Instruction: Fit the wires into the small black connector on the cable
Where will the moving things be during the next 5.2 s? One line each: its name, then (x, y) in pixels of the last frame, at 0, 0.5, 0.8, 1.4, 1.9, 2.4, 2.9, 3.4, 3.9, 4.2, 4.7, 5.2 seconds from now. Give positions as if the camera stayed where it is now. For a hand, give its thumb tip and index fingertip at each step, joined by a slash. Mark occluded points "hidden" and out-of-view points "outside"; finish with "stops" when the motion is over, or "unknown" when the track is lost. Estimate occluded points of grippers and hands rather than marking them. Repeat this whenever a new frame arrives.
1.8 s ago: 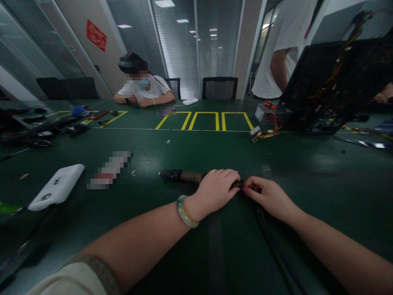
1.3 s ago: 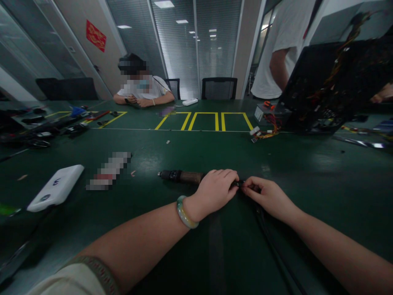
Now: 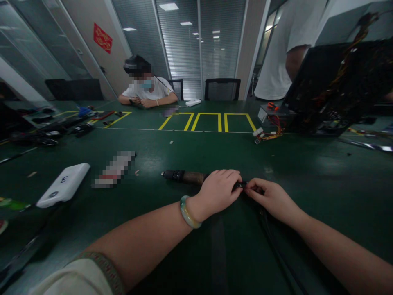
left hand: (241, 189)/(242, 183) (241, 189)/(242, 183) (239, 188)/(242, 187) (240, 188)/(243, 183) (239, 189)/(243, 184) (240, 189)/(242, 183) (240, 188)/(241, 186) (239, 188)/(242, 185) (240, 188)/(242, 184) (241, 189)/(240, 186) (239, 191)/(239, 189) (236, 191)/(235, 188)

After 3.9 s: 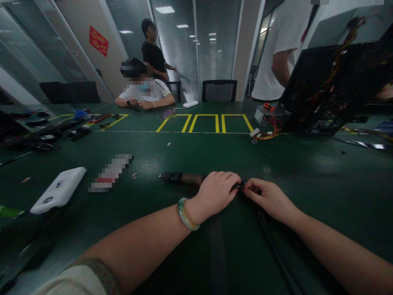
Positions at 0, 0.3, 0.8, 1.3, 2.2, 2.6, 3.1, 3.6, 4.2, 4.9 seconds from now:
small black cable connector: (243, 185) (242, 186) (240, 186) (237, 188) (235, 185) stops
left hand: (237, 189)/(240, 184) (239, 190)/(238, 186) (237, 192)/(236, 189) (234, 192)/(233, 189) (230, 189)/(233, 185) (230, 189)/(230, 185) (230, 190)/(230, 182) (229, 188)/(230, 183) (228, 188)/(230, 184) (228, 187)/(230, 186)
right hand: (245, 190)/(244, 193) (244, 191)/(243, 192) (243, 191)/(240, 192) (239, 191)/(237, 192) (237, 189)/(234, 191) stops

